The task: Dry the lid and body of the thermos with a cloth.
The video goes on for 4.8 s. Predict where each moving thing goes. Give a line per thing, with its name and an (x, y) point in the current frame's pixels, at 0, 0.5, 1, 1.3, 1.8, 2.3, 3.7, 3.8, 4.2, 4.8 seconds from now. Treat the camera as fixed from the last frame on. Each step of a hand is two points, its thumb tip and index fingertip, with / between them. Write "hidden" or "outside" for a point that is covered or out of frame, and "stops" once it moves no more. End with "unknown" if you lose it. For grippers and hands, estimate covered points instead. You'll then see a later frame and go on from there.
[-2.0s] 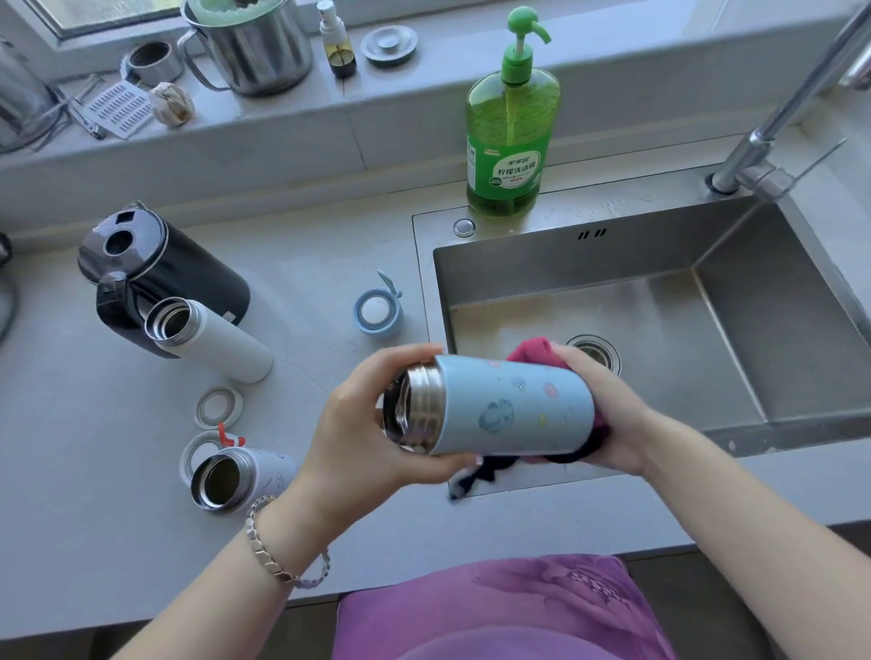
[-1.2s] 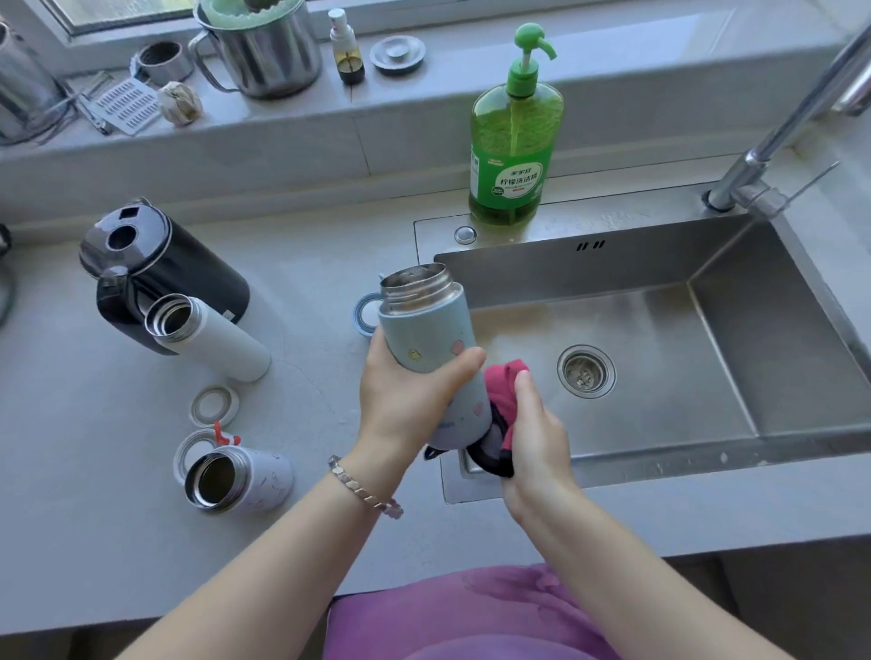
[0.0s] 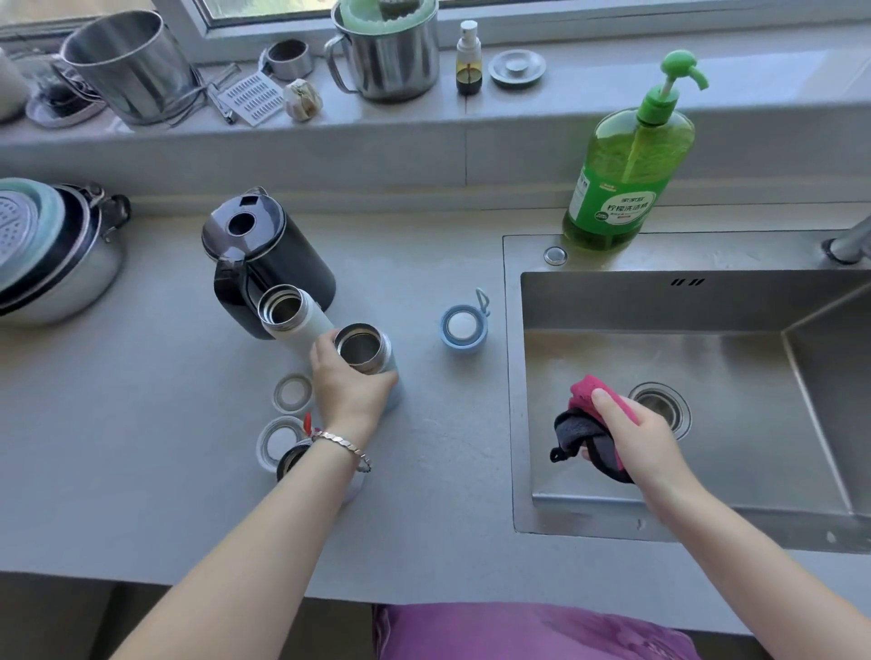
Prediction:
light blue lid with loop: (463, 328) (463, 328) (510, 339) (594, 328) (610, 343) (617, 375) (569, 357) (542, 344) (410, 315) (399, 325)
pink and black cloth: (593, 427) (598, 412) (646, 404) (690, 418) (689, 412) (639, 377) (611, 382) (612, 396) (619, 380) (585, 329)
left hand: (387, 373)/(350, 335) (478, 362)/(460, 306) (528, 360)/(512, 314) (613, 352)/(595, 285) (642, 339)/(609, 328) (621, 416)/(635, 335) (592, 349)/(557, 324) (569, 353)/(531, 310) (417, 338)/(417, 292) (414, 337)/(418, 285)
right hand: (591, 390)/(570, 403) (601, 377)/(581, 390) (655, 366)/(634, 370) (710, 381)/(690, 390) (750, 377)/(686, 368) (628, 312)/(603, 333) (617, 354)/(611, 335) (615, 368)/(615, 355) (611, 362)/(617, 339) (554, 327)/(579, 293)

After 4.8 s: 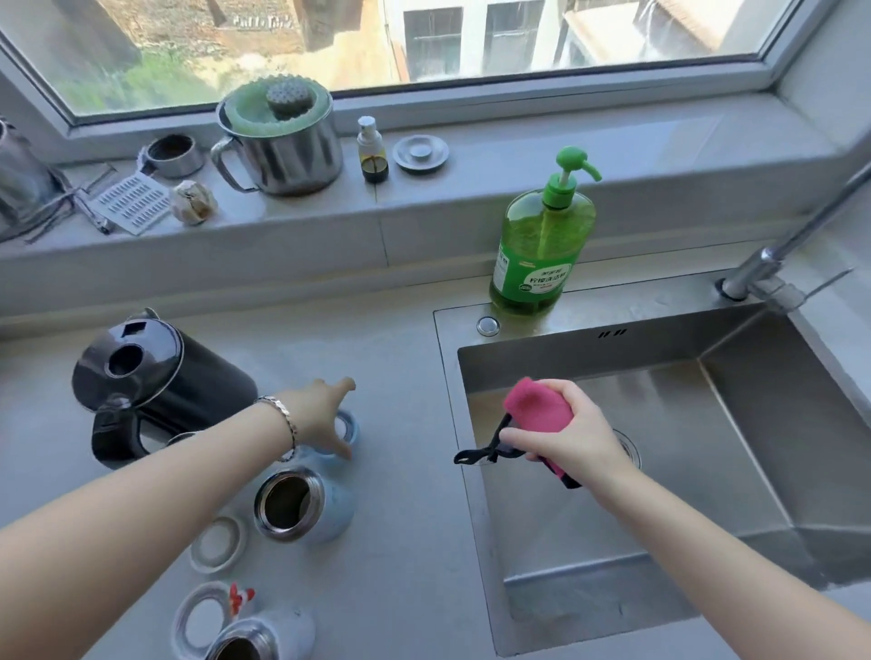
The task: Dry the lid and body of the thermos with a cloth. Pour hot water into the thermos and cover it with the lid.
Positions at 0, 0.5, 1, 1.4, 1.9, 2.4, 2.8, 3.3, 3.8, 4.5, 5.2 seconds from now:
light blue thermos body: (303, 505) (303, 505) (303, 505) (303, 505) (303, 505) (303, 505) (303, 505) (303, 505) (303, 505) (309, 495) (330, 498)
pink and black cloth: (535, 418) (663, 204) (588, 159) (610, 150) stops
black electric kettle: (159, 384) (159, 384) (159, 384) (159, 384) (159, 384) (176, 380) (170, 379) (59, 278) (268, 275) (490, 500) (447, 478)
left hand: (356, 452)/(353, 386) (481, 240)/(467, 235) (468, 240)/(457, 234) (452, 303)/(441, 292) (26, 548)/(18, 547) outside outside outside (147, 525)/(159, 503) (323, 543)/(280, 457) (336, 536)/(317, 475)
right hand: (505, 434)/(524, 391) (698, 166)/(675, 164) (606, 178)/(592, 145) (601, 298)/(590, 297) (118, 416)/(136, 437) (94, 438)/(124, 446) (101, 428)/(101, 438) outside (192, 370)/(208, 422) (521, 544)/(575, 600) (453, 510)/(525, 519)

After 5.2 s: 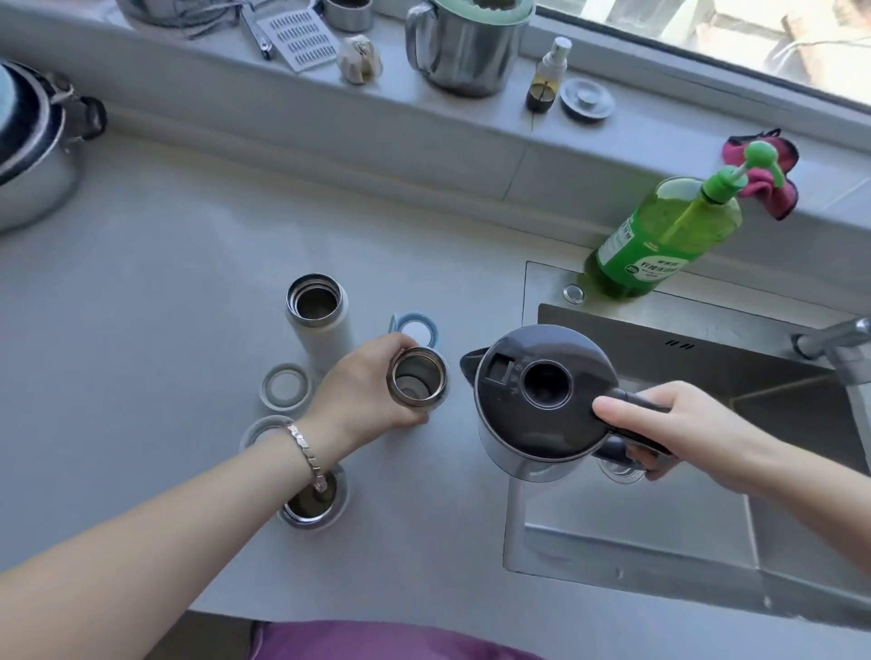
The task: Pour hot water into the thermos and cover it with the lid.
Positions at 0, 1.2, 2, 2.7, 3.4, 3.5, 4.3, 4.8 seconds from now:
left hand: (426, 414)/(422, 357) (431, 421)/(426, 352) (429, 424)/(422, 356) (429, 423)/(421, 353) (429, 422)/(421, 353) (429, 421)/(421, 352) (432, 421)/(422, 340) (349, 353)/(305, 281)
right hand: (592, 418)/(635, 451) (558, 392)/(634, 430) (542, 379)/(619, 424) (553, 374)/(642, 408) (544, 372)/(643, 406) (543, 373)/(639, 407) (549, 378)/(631, 419) (558, 382)/(616, 445)

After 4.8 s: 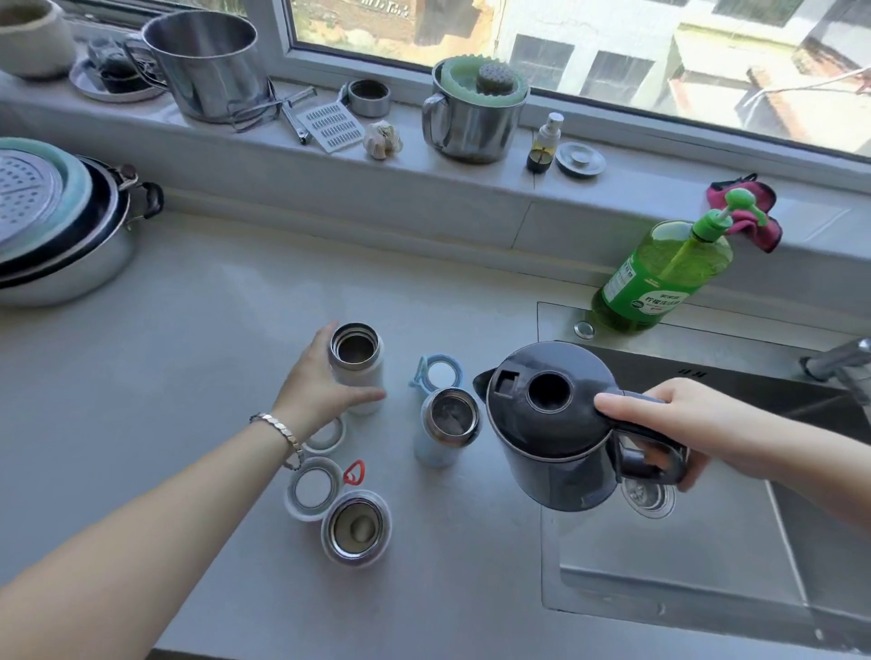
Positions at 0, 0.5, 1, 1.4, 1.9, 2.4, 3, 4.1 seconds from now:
black electric kettle: (558, 422) (587, 449) (530, 437) (506, 439) (508, 433) (502, 427) (491, 425) (500, 412)
tall white thermos body: (357, 363) (386, 433) (399, 445) (385, 445) (387, 443) (388, 443) (384, 441) (381, 439)
left hand: (385, 392)/(343, 329) (412, 464)/(383, 401) (415, 470)/(390, 421) (405, 468)/(378, 420) (402, 465)/(380, 417) (398, 463)/(379, 417) (393, 459)/(373, 414) (391, 458)/(371, 414)
right hand: (585, 407)/(645, 461) (602, 432)/(684, 478) (525, 406)/(628, 434) (486, 407)/(593, 436) (474, 408)/(582, 433) (475, 404)/(582, 426) (465, 399)/(583, 415) (460, 387)/(570, 399)

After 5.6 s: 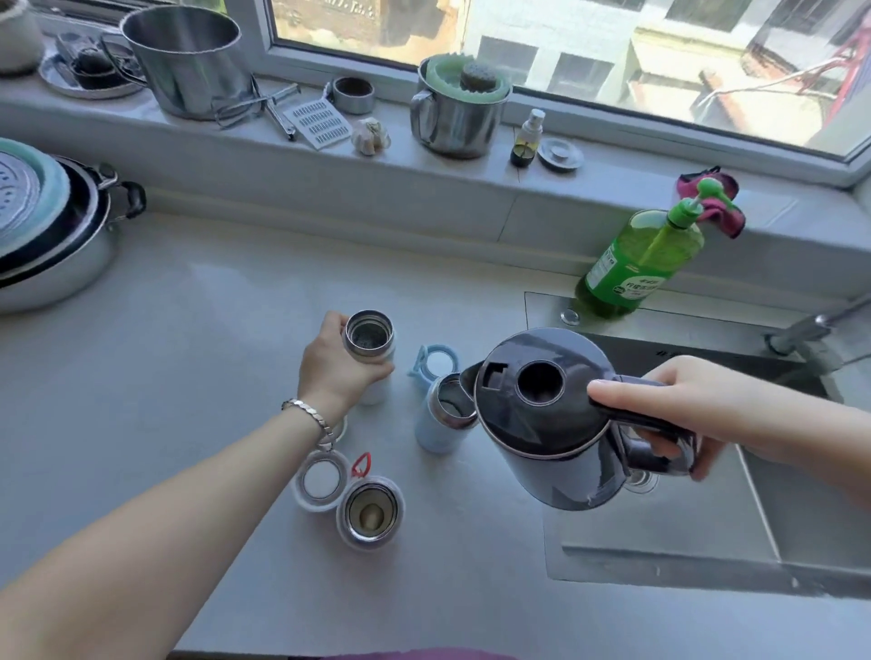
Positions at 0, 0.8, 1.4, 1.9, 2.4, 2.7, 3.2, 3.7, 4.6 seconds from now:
black electric kettle: (551, 414) (526, 499) (505, 539) (504, 537) (505, 523) (511, 529) (502, 526) (496, 521) (502, 517)
short pale lilac thermos body: (370, 513) (369, 513) (402, 512) stops
left hand: (395, 360)/(359, 333) (395, 556)/(369, 465) (423, 546)/(391, 476) (415, 545)/(380, 471) stops
right hand: (581, 397)/(657, 444) (542, 476)/(615, 521) (500, 502)/(597, 532) (468, 501)/(555, 521) (459, 491)/(552, 507) (461, 495)/(554, 515) (447, 495)/(542, 511) (431, 492)/(525, 501) (429, 494)/(512, 482)

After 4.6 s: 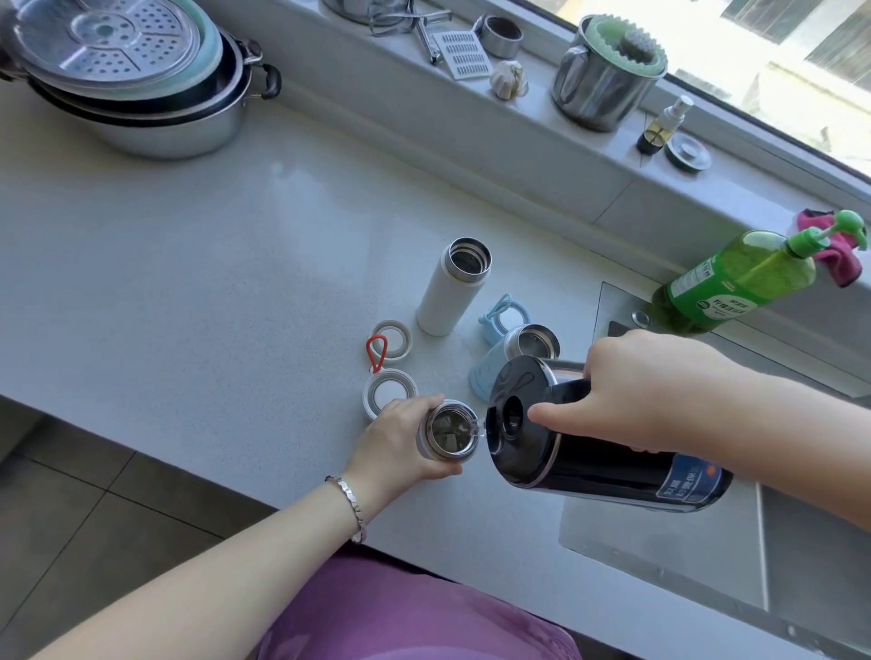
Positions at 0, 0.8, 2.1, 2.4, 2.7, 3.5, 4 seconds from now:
light blue lid with loop: (506, 320) (506, 320) (506, 320) (506, 320) (506, 320) (602, 362) (535, 346)
black electric kettle: (599, 438) (646, 443) (421, 154) (418, 159) stops
left hand: (461, 467)/(444, 392) (445, 393)/(455, 367) (328, 253)/(326, 253) (357, 285)/(357, 283) (375, 311)/(378, 307) (531, 389)/(536, 320) (535, 384)/(540, 326)
right hand: (526, 403)/(614, 412) (724, 432)/(708, 479) (452, 143)/(451, 173) (462, 160)/(460, 200) (534, 334)/(502, 279) (576, 387)/(586, 323) (520, 380)/(521, 319)

